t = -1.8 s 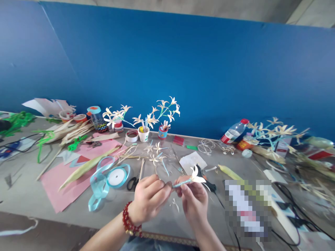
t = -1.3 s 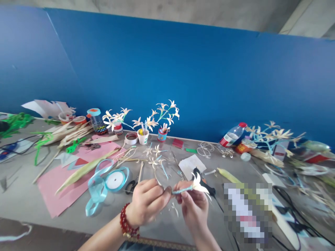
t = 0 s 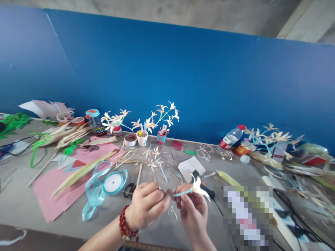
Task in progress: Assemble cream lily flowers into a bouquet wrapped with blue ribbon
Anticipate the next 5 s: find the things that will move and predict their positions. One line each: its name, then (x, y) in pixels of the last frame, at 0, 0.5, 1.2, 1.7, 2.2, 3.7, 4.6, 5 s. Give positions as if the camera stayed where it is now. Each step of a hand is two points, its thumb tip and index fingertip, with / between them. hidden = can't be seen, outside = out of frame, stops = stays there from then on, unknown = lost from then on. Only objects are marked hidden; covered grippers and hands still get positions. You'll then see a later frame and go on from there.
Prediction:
cream lily with blue-wrapped stem: (195, 188) (192, 186) (191, 187) (190, 185) (178, 174) (40, 198) (98, 182) (165, 177)
light blue ribbon with spool: (103, 186) (103, 186) (103, 186) (103, 186) (103, 186) (107, 189) (126, 199) (151, 212)
left hand: (167, 195)/(172, 195) (165, 196)/(172, 193) (167, 198)/(171, 197) (166, 193)/(168, 197) (156, 186)/(161, 186) (43, 219)/(41, 227) (91, 208)/(92, 211) (149, 196)/(152, 199)
right hand: (182, 194)/(180, 195) (181, 193)/(181, 193) (183, 195)/(182, 196) (185, 197)/(183, 197) (201, 198)/(201, 198) (142, 189)/(130, 193) (126, 201)/(126, 205) (166, 205)/(166, 214)

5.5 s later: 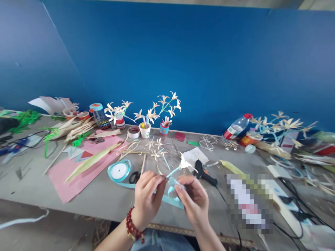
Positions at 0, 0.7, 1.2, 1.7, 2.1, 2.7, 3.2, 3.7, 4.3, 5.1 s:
cream lily with blue-wrapped stem: (181, 166) (180, 162) (181, 161) (182, 160) (181, 159) (181, 159) (184, 163) (186, 166) (189, 167) (183, 159)
left hand: (163, 181)/(168, 181) (162, 177)/(167, 181) (164, 176)/(168, 180) (165, 176)/(170, 183) (165, 178)/(170, 183) (166, 179)/(172, 182) (168, 179)/(172, 183) (168, 179)/(171, 187) (169, 181)/(172, 187) (172, 175)/(172, 178)
right hand: (177, 184)/(178, 187) (170, 175)/(173, 178) (172, 175)/(175, 179) (174, 172)/(176, 178) (174, 172)/(175, 177) (174, 174)/(173, 175) (174, 175)/(175, 177) (174, 176)/(174, 179) (176, 177)/(177, 180) (178, 177)/(179, 179)

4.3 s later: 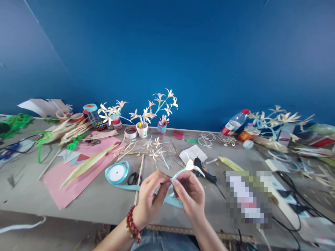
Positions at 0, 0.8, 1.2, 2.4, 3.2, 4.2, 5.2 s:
cream lily with blue-wrapped stem: (187, 167) (181, 159) (181, 158) (182, 159) (183, 160) (183, 161) (178, 160)
left hand: (167, 183)/(171, 189) (170, 177)/(170, 179) (172, 174)/(170, 178) (172, 174)/(171, 181) (177, 176)/(173, 179) (174, 176)/(172, 182) (168, 173)/(168, 176)
right hand: (174, 179)/(175, 181) (177, 178)/(178, 180) (174, 174)/(173, 174) (175, 172)/(174, 174) (177, 173)/(176, 179) (176, 176)/(174, 175) (204, 176)/(201, 164)

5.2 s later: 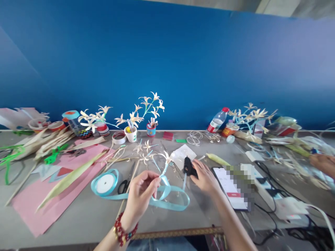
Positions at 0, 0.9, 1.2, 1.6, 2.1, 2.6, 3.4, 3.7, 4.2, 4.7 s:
cream lily with blue-wrapped stem: (167, 162) (167, 159) (164, 159) (154, 153) (161, 155) (164, 156) (162, 155) (163, 153) (167, 155) (169, 157)
black hot glue gun: (189, 168) (189, 168) (189, 168) (189, 168) (190, 168) (191, 161) (203, 153) (198, 174) (183, 184) (177, 190)
left hand: (158, 177)/(158, 180) (160, 174)/(159, 179) (157, 173)/(156, 179) (149, 168)/(148, 173) (155, 170)/(154, 174) (156, 171)/(155, 175) (155, 170)/(156, 173) (156, 168)/(156, 172) (161, 169)/(159, 173) (162, 170)/(160, 175)
right hand: (195, 174)/(192, 163) (166, 178)/(163, 175) (164, 175)/(167, 181) (171, 178)/(171, 183) (193, 174)/(192, 166) (196, 166)/(192, 162) (200, 148)/(194, 150) (191, 180)/(189, 180) (179, 186)/(180, 187) (185, 185)/(178, 185)

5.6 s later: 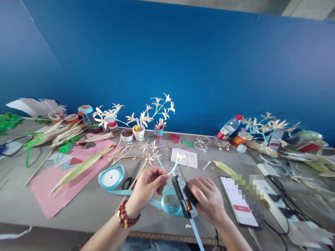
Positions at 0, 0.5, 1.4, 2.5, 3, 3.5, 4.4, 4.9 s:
cream lily with blue-wrapped stem: (177, 160) (177, 160) (163, 157) (170, 161) (174, 162) stops
light blue ribbon with spool: (165, 203) (165, 203) (165, 203) (168, 199) (167, 197) (167, 195) (167, 197) (166, 199)
black hot glue gun: (184, 195) (184, 198) (194, 170) (198, 171) stops
left hand: (169, 173)/(166, 178) (169, 173)/(166, 178) (157, 172)/(154, 177) (163, 175)/(162, 179) (168, 176)/(166, 179) (169, 177)/(165, 181) stops
right hand: (195, 189)/(186, 188) (194, 190)/(185, 190) (201, 175)/(197, 169) (175, 180)/(176, 184) (175, 181)/(175, 186) (175, 179)/(174, 188) (175, 175)/(175, 183) (173, 175)/(174, 183)

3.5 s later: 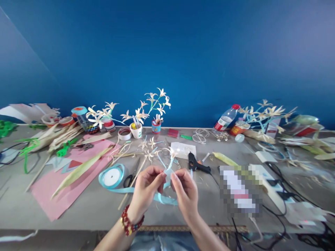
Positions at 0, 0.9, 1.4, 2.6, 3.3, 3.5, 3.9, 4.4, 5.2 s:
cream lily with blue-wrapped stem: (172, 157) (173, 156) (173, 156) (177, 159) (178, 159) (177, 158) (178, 162) (179, 163) (181, 165)
light blue ribbon with spool: (166, 190) (166, 191) (166, 193) (166, 198) (168, 198) (167, 198) (168, 197) stops
left hand: (167, 171)/(164, 176) (167, 171)/(164, 176) (168, 172)/(165, 177) (165, 176)/(166, 182) (165, 177)/(168, 183) (168, 176)/(166, 182) (169, 177)/(166, 182) (170, 178)/(167, 184) (171, 182)/(167, 187)
right hand: (173, 174)/(173, 182) (173, 170)/(174, 177) (171, 170)/(173, 177) (170, 171)/(172, 172) (171, 169)/(175, 173) (172, 172)/(175, 172) (173, 173)/(173, 177) (172, 176)/(171, 172) (175, 181)/(174, 182)

